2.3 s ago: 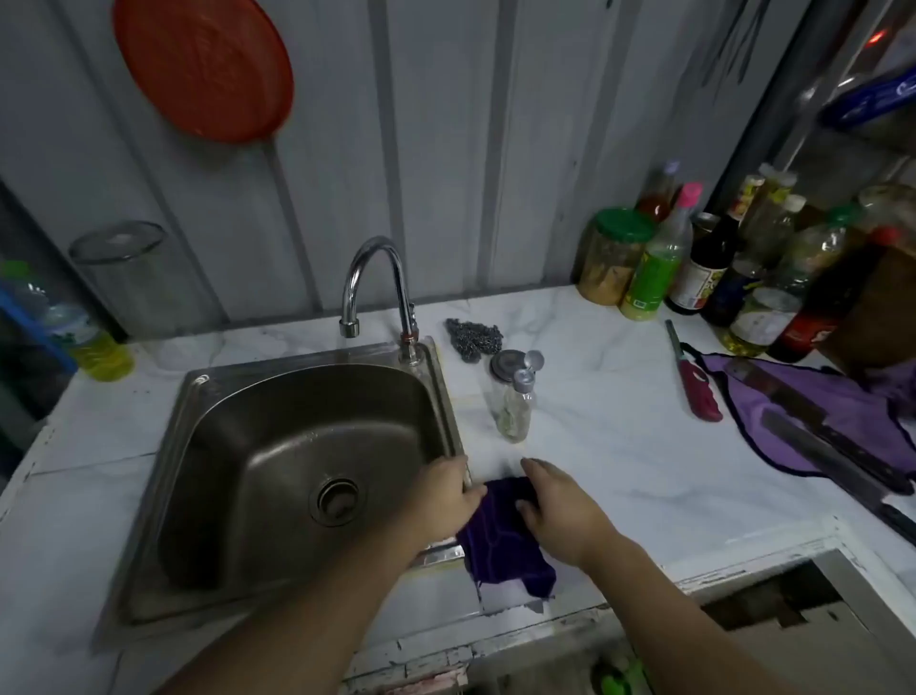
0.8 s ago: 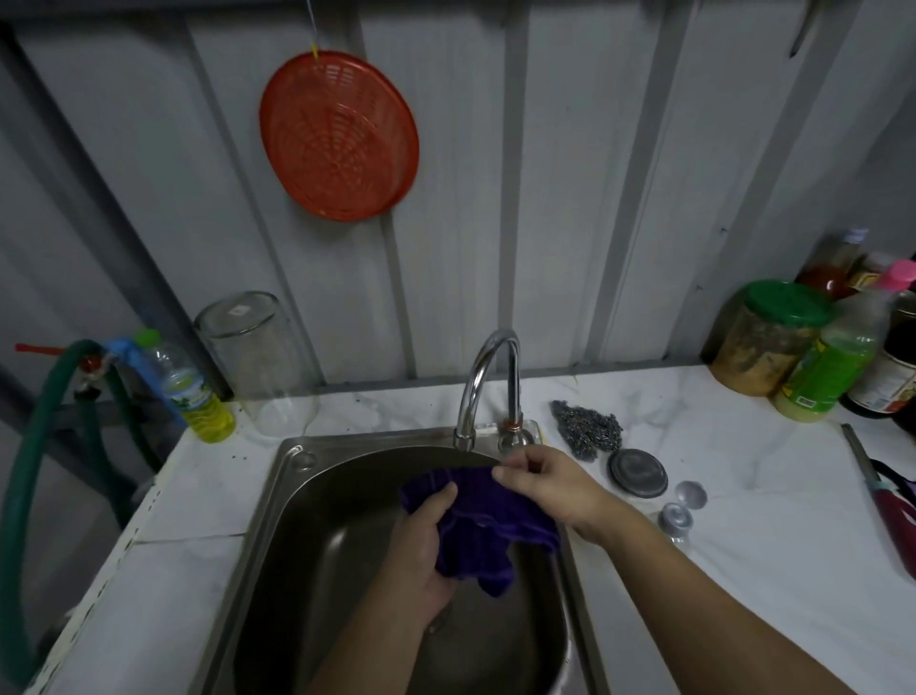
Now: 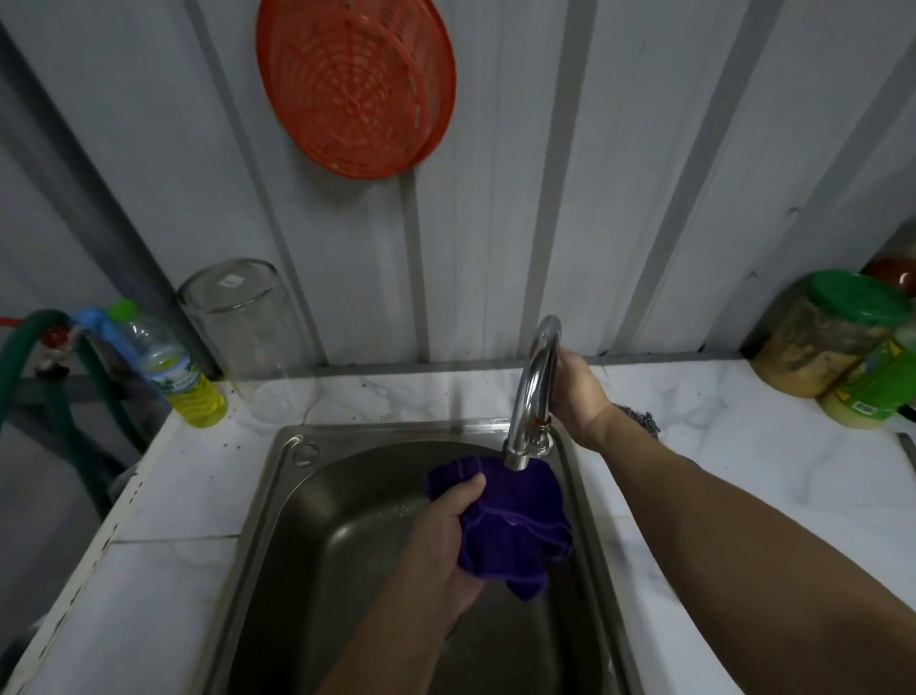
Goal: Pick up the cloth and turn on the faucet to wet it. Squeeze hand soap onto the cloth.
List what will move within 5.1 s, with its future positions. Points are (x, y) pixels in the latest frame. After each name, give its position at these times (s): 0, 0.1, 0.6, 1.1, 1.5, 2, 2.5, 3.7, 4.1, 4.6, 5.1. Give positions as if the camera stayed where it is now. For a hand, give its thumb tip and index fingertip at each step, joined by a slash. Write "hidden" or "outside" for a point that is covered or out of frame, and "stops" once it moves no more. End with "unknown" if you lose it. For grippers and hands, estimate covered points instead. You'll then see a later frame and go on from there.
purple cloth: (505, 522) (504, 519) (526, 523) (529, 532) (519, 527) (515, 526) (517, 541) (623, 626) (626, 619) (613, 613) (567, 612)
small clear soap bottle: (709, 570) (709, 570) (709, 570) (709, 570) (709, 570) (709, 570) (709, 570) (709, 570) (712, 555) (685, 532) (657, 494)
left hand: (500, 489)/(502, 481) (500, 486)/(502, 478) (516, 489)/(520, 475) (520, 496)/(519, 483) (506, 489)/(509, 475) (502, 490)/(508, 478) (505, 507)/(516, 495) (622, 600)/(617, 573) (619, 586)/(618, 562) (607, 583)/(608, 559) (551, 571)/(561, 553)
right hand: (558, 346)/(533, 364) (550, 358)/(529, 373) (553, 384)/(549, 388) (552, 384)/(552, 394) (559, 385)/(557, 390) (563, 380)/(553, 389) (565, 406)/(551, 372) (720, 617)/(752, 614) (693, 571)/(711, 563) (712, 562)/(696, 504) (686, 487)/(643, 472)

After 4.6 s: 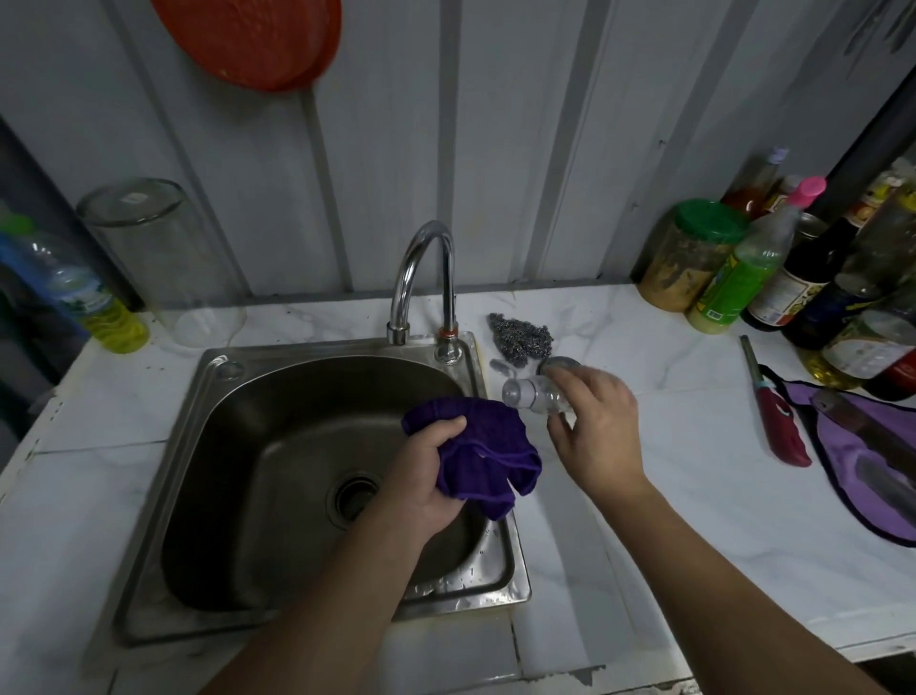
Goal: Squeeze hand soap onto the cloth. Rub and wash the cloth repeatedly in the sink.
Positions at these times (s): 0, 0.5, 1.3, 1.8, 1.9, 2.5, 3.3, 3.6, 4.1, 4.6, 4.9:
purple cloth: (479, 450) (443, 451) (434, 447) (430, 445) (423, 447) (432, 444) (378, 462) (373, 477) (370, 461) (359, 446) (346, 457)
small clear soap bottle: (544, 394) (512, 351) (496, 348) (523, 370) (545, 393) (555, 440) (543, 447) stops
left hand: (475, 427)/(480, 414) (430, 420)/(442, 411) (422, 414)/(432, 402) (420, 416)/(430, 405) (415, 417)/(425, 407) (424, 413)/(428, 403) (351, 408)/(381, 430) (356, 422)/(380, 436) (356, 414)/(366, 428) (341, 400)/(353, 412) (346, 386)/(364, 406)
right hand: (563, 414)/(552, 371) (530, 344)/(495, 332) (513, 342)/(476, 330) (511, 391)/(517, 360) (523, 409)/(537, 394) (528, 461)/(554, 435) (385, 420)/(389, 413) (365, 383)/(368, 428) (381, 377)/(369, 415) (355, 369)/(346, 409) (330, 371)/(332, 413)

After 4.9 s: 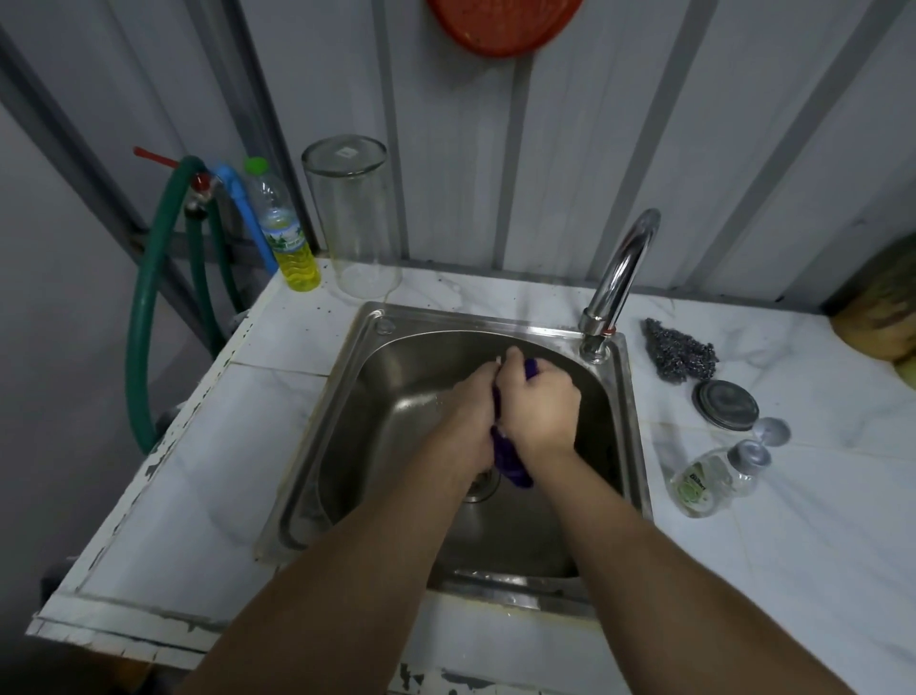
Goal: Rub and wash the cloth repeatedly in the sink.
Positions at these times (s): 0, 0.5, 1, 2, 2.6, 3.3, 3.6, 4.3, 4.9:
purple cloth: (505, 433) (499, 413) (513, 416) (498, 418) (491, 378) (491, 386) (505, 404) (519, 417) (482, 380)
left hand: (516, 363)/(526, 387) (502, 364)/(516, 377) (510, 372)/(514, 380) (494, 377)/(515, 393) (480, 363)/(503, 363) (479, 359)/(503, 381) (493, 358)/(504, 369) (504, 371)/(512, 382) (474, 353)/(486, 364)
right hand: (510, 346)/(500, 387) (510, 338)/(501, 376) (528, 341)/(518, 374) (525, 345)/(511, 370) (537, 360)/(514, 358) (483, 357)/(490, 372) (530, 358)/(521, 393) (537, 349)/(525, 375) (497, 358)/(495, 399)

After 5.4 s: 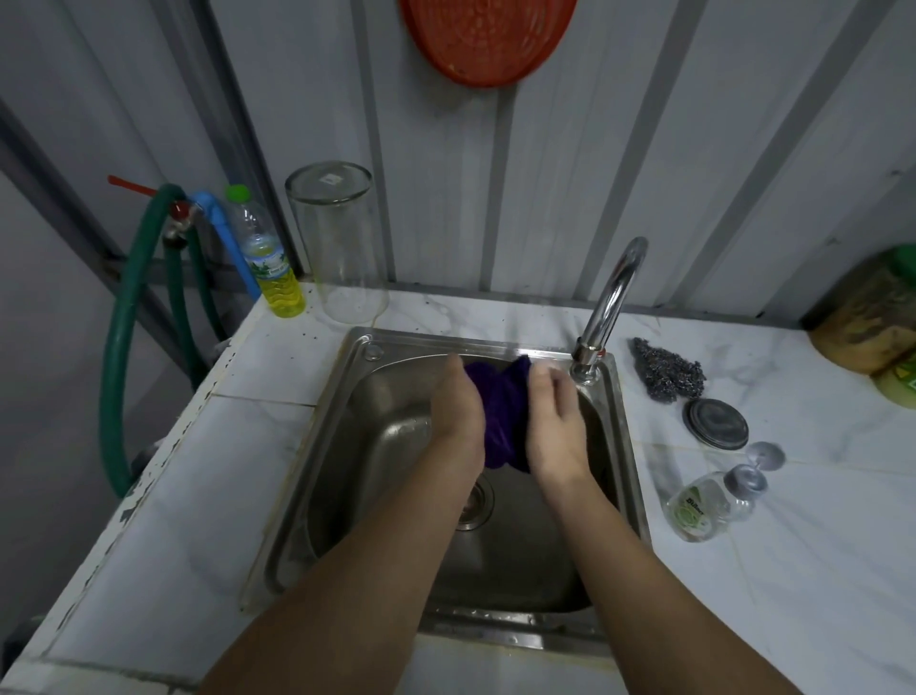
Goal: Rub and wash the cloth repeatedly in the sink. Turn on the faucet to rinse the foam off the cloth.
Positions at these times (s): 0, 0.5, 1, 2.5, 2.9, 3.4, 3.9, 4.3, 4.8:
purple cloth: (502, 413) (494, 415) (504, 431) (485, 411) (519, 441) (548, 440) (537, 421) (574, 416) (569, 416)
chrome gooseneck faucet with lever: (614, 297) (614, 297) (614, 297) (614, 297) (614, 297) (614, 297) (614, 297) (614, 297) (593, 296)
left hand: (466, 350)/(497, 368) (480, 358)/(509, 387) (500, 388)/(516, 403) (490, 400)/(495, 408) (482, 378)/(511, 402) (515, 450)/(519, 469) (546, 394)/(560, 419) (580, 406)/(584, 403) (575, 395)/(569, 390)
right hand: (524, 362)/(517, 373) (516, 401)/(510, 387) (522, 362)/(512, 399) (517, 403)/(494, 442) (566, 377)/(537, 401) (589, 388)/(583, 369) (541, 480)/(519, 417) (633, 403)/(606, 393) (625, 306)/(615, 300)

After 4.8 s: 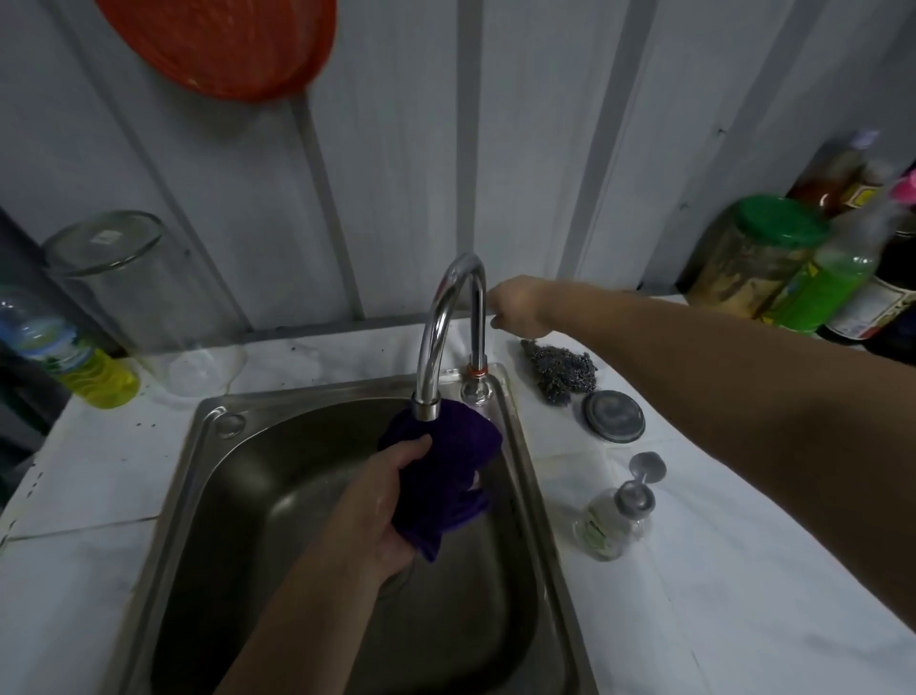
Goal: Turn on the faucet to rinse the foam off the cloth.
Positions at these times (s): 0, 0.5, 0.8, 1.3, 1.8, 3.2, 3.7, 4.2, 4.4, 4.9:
purple cloth: (441, 470) (442, 464) (440, 461) (414, 455) (415, 461) (395, 467) (408, 468) (412, 456) (410, 453) (403, 471)
left hand: (439, 447)/(440, 435) (440, 441)/(448, 433) (436, 437)/(440, 426) (406, 429)/(421, 420) (410, 441)/(424, 430) (367, 411)/(407, 440) (400, 443)/(402, 435) (403, 437)/(406, 427) (395, 433)/(395, 429) (364, 407)/(385, 431)
right hand: (494, 318)/(486, 310) (484, 329)/(491, 343) (500, 330)/(500, 339) (506, 336)/(496, 340) (508, 333)/(495, 330) (396, 440)/(404, 419) (405, 420)/(399, 433) (384, 438)/(398, 425) (408, 412)/(406, 402) (409, 405)/(398, 419)

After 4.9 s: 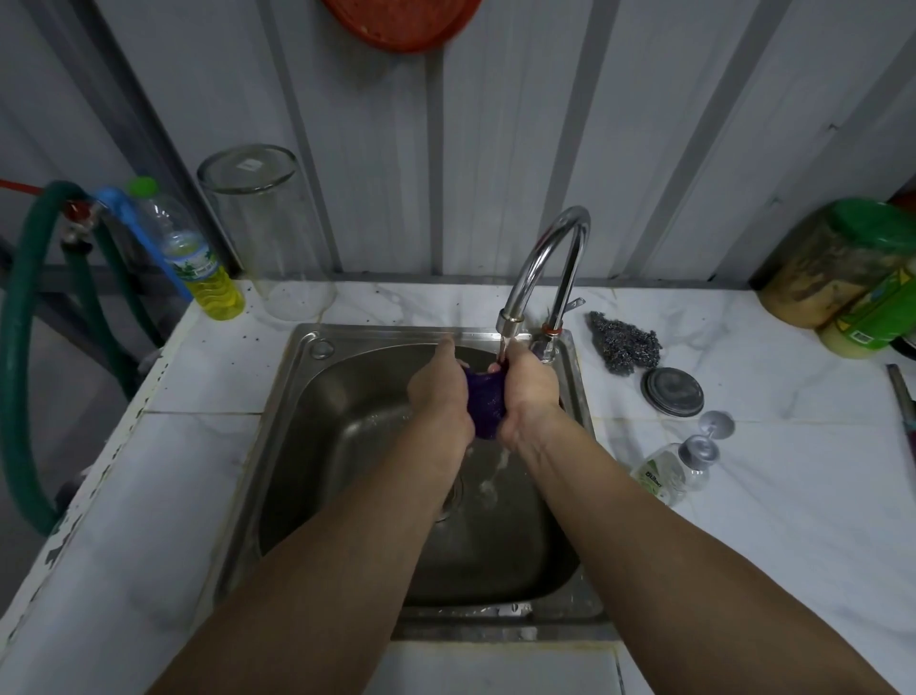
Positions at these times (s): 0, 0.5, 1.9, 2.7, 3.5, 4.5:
purple cloth: (485, 400) (494, 378) (480, 392) (481, 385) (486, 392) (485, 381)
left hand: (458, 340)/(473, 364) (476, 332)/(475, 350) (466, 355)/(474, 362) (440, 359)/(453, 384) (459, 364)/(481, 380) (479, 354)/(480, 371)
right hand: (499, 343)/(488, 354) (477, 364)/(487, 386) (509, 358)/(493, 384) (502, 324)/(488, 352) (519, 343)/(513, 337) (471, 367)/(469, 405)

